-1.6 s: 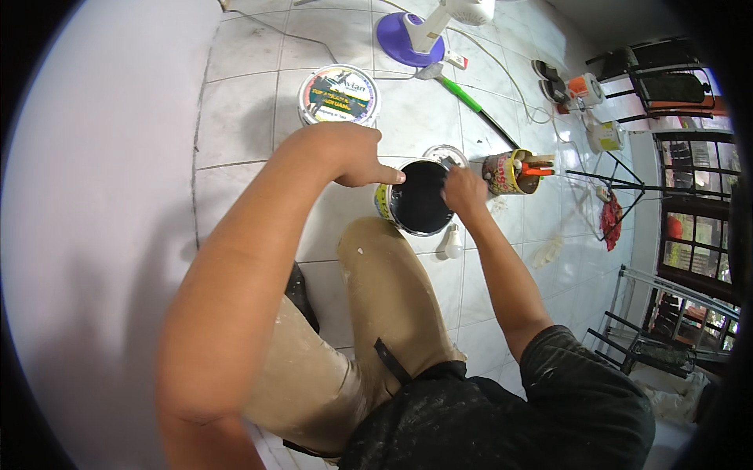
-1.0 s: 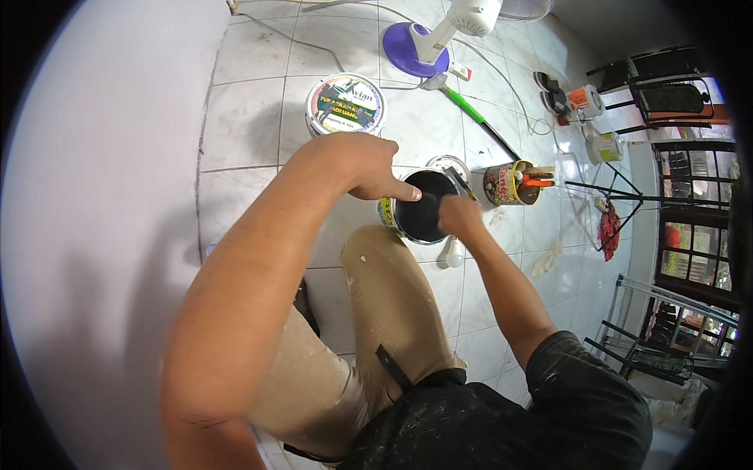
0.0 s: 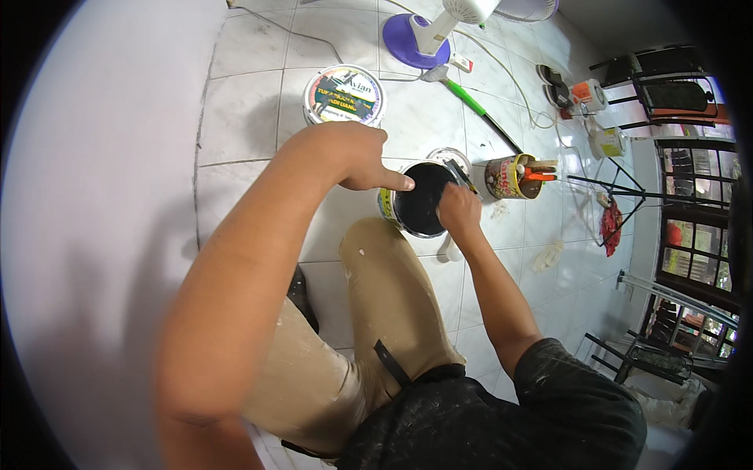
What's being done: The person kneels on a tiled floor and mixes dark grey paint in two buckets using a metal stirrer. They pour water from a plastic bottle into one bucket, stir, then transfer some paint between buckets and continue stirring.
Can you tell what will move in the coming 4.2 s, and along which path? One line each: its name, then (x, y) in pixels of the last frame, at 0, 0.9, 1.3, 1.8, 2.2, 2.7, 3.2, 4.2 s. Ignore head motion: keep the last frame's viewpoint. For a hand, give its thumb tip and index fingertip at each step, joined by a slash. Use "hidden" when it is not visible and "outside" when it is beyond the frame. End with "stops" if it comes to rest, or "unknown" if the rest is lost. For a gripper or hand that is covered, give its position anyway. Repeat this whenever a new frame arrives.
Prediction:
left hand: (410, 192)/(372, 140) (408, 184)/(377, 139) (403, 171)/(371, 133) (399, 170)/(366, 138) (397, 177)/(363, 140) (393, 201)/(364, 144) (401, 206)/(375, 139) (394, 226)/(371, 142)
right hand: (434, 202)/(439, 200) (422, 207)/(423, 210) (419, 191)/(425, 191) (415, 189)/(420, 179) (425, 190)/(431, 187) (421, 215)/(424, 211) (408, 197)/(410, 196) (433, 211)/(435, 209)

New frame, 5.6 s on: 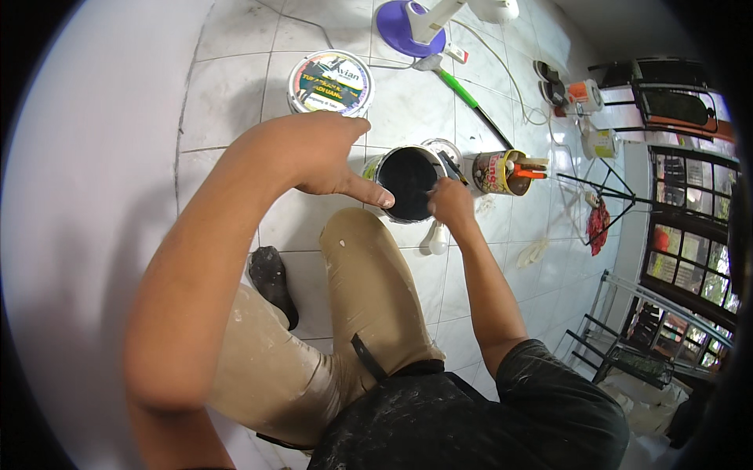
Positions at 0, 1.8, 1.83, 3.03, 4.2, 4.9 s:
thin metal stirrer: (428, 193) (393, 173) (393, 173) hidden hidden hidden
left hand: (381, 208)/(353, 131) (360, 197)/(332, 124) (358, 197)/(330, 124) (357, 160)/(327, 114) unknown
right hand: (429, 188)/(436, 189) (414, 181)/(418, 182) (416, 179)/(419, 180) (385, 138)/(390, 142) (371, 139)/(374, 131) (427, 188)/(432, 188)

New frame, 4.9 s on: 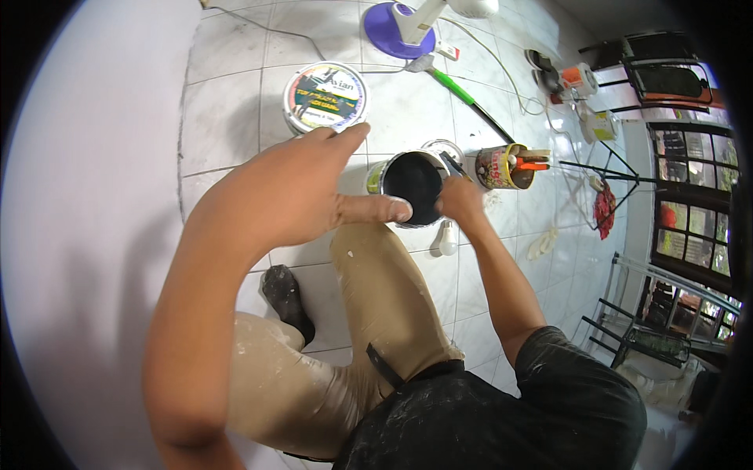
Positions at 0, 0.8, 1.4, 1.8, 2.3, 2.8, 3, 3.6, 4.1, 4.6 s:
white and lime-green paint bucket: (409, 188) (409, 188) (409, 188) (409, 188) (417, 186) (421, 202) (411, 222) (439, 240) (451, 244) (451, 244)
thin metal stirrer: hidden (415, 199) (405, 203) (422, 169) (426, 196) (426, 228) (407, 250) (419, 258) (422, 252) (409, 268)
left hand: (403, 218)/(349, 133) (367, 198)/(343, 125) (362, 189)/(339, 131) (392, 202)/(361, 148) (389, 169)/(384, 161) (418, 210)/(415, 194) (405, 236)/(405, 220) (419, 246)/(422, 232) (428, 248)/(431, 234) (429, 245)/(432, 232)
right hand: (438, 191)/(442, 190) (429, 198)/(436, 196) (425, 195)/(430, 193) (427, 187)/(430, 187) (440, 211)/(443, 211) (436, 238)/(439, 236) (418, 263)/(421, 262) (414, 271)/(413, 277) (418, 268)/(416, 271) (415, 277)/(413, 279)

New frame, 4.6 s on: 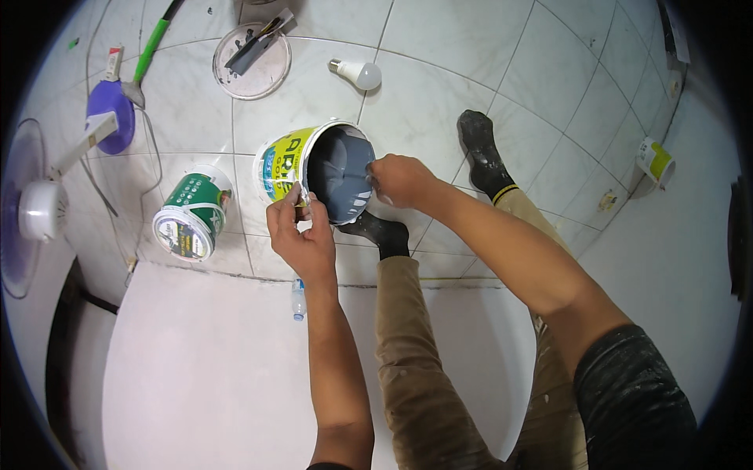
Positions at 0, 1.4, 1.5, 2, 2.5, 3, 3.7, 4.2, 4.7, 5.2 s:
white and lime-green paint bucket: (318, 172) (307, 183) (304, 184) (312, 186) (314, 184) (308, 183) (299, 184) (291, 190) (275, 202) (271, 204)
thin metal stirrer: (355, 175) (331, 200) (336, 162) (319, 173) (339, 159) (362, 210) (348, 232) (343, 208) (309, 214) (286, 222)
left hand: (312, 197)/(298, 183) (285, 205)/(274, 190) (284, 207)/(274, 192) (288, 211)/(279, 195) (278, 203)/(271, 188) (272, 202)/(263, 189) (278, 191)/(268, 178) (270, 203)/(261, 192) (247, 219)/(241, 209) (243, 221)/(237, 210)
right hand: (369, 173)/(375, 169) (355, 193)/(361, 191) (355, 191)/(359, 190) (333, 201)/(332, 194) (351, 183)/(354, 178) (393, 221)/(404, 226) (385, 262)/(380, 240) (409, 253)/(403, 237) (328, 218)/(341, 220) (308, 258)/(327, 251)

